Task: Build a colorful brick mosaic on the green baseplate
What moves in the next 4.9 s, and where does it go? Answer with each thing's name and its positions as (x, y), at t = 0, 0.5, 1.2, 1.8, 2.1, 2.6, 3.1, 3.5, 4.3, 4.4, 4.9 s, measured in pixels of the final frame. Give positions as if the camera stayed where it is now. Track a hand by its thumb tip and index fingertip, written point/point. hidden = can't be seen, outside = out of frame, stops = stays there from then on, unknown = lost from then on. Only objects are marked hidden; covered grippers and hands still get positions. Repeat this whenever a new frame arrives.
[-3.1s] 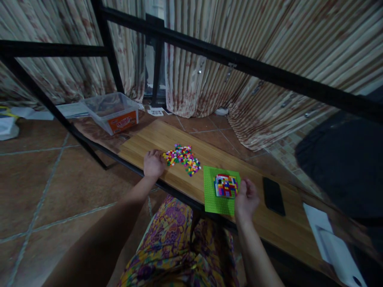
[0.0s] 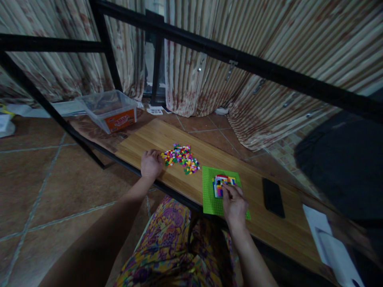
right hand: (225, 188)/(222, 185) (226, 190)/(221, 186) (209, 187)/(204, 183) (189, 175)/(183, 172) (187, 175)/(182, 173) (187, 176)/(182, 174) (187, 176)/(182, 175) (187, 176)/(182, 175) (189, 174)/(185, 172) (189, 173)/(185, 171) (195, 176)/(193, 173)

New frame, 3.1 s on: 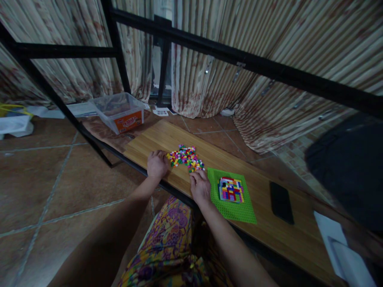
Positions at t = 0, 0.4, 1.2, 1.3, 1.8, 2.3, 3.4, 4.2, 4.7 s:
small green brick: hidden hidden (193, 171) (193, 171) (198, 174) (203, 182) (226, 185) (228, 186) hidden
right hand: (192, 176)/(187, 176) (192, 177)/(187, 175) (194, 174)/(190, 172) (194, 174)/(190, 172) (200, 177)/(198, 174) (204, 186)/(204, 179) (229, 189)/(227, 186) (231, 190)/(228, 188) (229, 186)/(225, 179)

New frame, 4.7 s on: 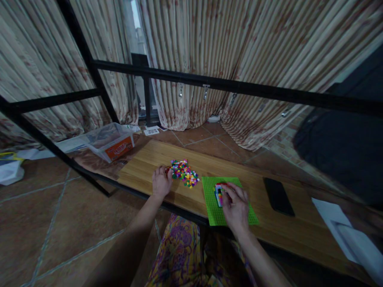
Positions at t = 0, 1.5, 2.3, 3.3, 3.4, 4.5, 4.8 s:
small pink brick: hidden hidden hidden (213, 227) (217, 233) (248, 226) (229, 200)
small yellow brick: hidden hidden hidden (208, 226) (212, 232) (225, 254) (216, 244)
left hand: (170, 171)/(168, 168) (177, 164)/(182, 166) (197, 197)/(182, 175) (213, 231)/(214, 227) (218, 238)/(218, 237) (231, 258)/(230, 263) (220, 246)/(219, 250)
right hand: (224, 192)/(219, 186) (190, 165)/(184, 165) (195, 174)/(190, 170) (216, 228)/(211, 213) (222, 235)/(217, 218) (252, 230)/(245, 223) (234, 203)/(228, 199)

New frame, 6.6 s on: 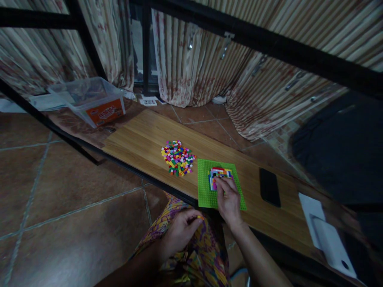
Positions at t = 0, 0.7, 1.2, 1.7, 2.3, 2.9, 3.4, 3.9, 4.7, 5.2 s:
small yellow brick: (199, 217) (198, 200) (200, 203) (211, 197) hidden hidden hidden hidden hidden hidden
small orange brick: hidden (202, 199) (203, 200) (216, 196) (233, 181) (232, 181) (232, 182) hidden hidden hidden
left hand: (201, 220)/(203, 224) (201, 202)/(205, 199) (204, 205)/(206, 206) (212, 199)/(212, 200) (208, 184)/(209, 182) (209, 184)/(210, 184) (209, 185)/(210, 183) (210, 183)/(212, 183) (234, 183)/(236, 181) (230, 181)/(233, 180)
right hand: (219, 184)/(213, 178) (206, 206)/(200, 199) (206, 204)/(201, 200) (219, 201)/(214, 196) (235, 184)/(231, 183) (234, 182)/(231, 182) (233, 181)/(230, 182) (250, 189)/(244, 188) stops

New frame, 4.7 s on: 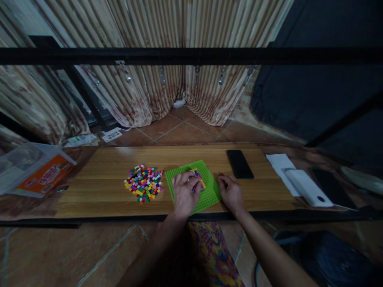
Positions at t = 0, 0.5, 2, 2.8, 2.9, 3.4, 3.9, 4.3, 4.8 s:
left hand: (200, 182)/(202, 180) (199, 181)/(201, 180) (199, 184)/(199, 179) (162, 175)/(162, 166) (153, 173)/(156, 167) (154, 172)/(155, 171) (152, 169)/(155, 169) (155, 179)/(157, 178) (153, 184)/(155, 179)
right hand: (219, 179)/(216, 180) (220, 180)/(216, 180) (217, 183)/(216, 182) (214, 186)/(215, 187) stops

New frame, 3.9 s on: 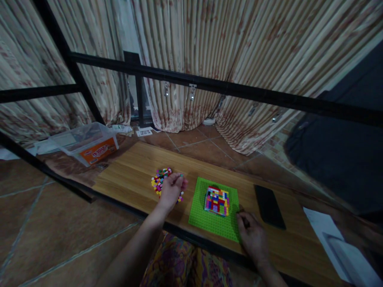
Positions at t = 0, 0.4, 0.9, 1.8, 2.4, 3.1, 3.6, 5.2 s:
left hand: (184, 176)/(184, 177) (181, 186)/(183, 187) (177, 190)/(179, 186) (183, 192)/(186, 191) (182, 190)/(184, 186) (182, 188)/(181, 186) (176, 186)/(178, 184) (169, 176)/(169, 175)

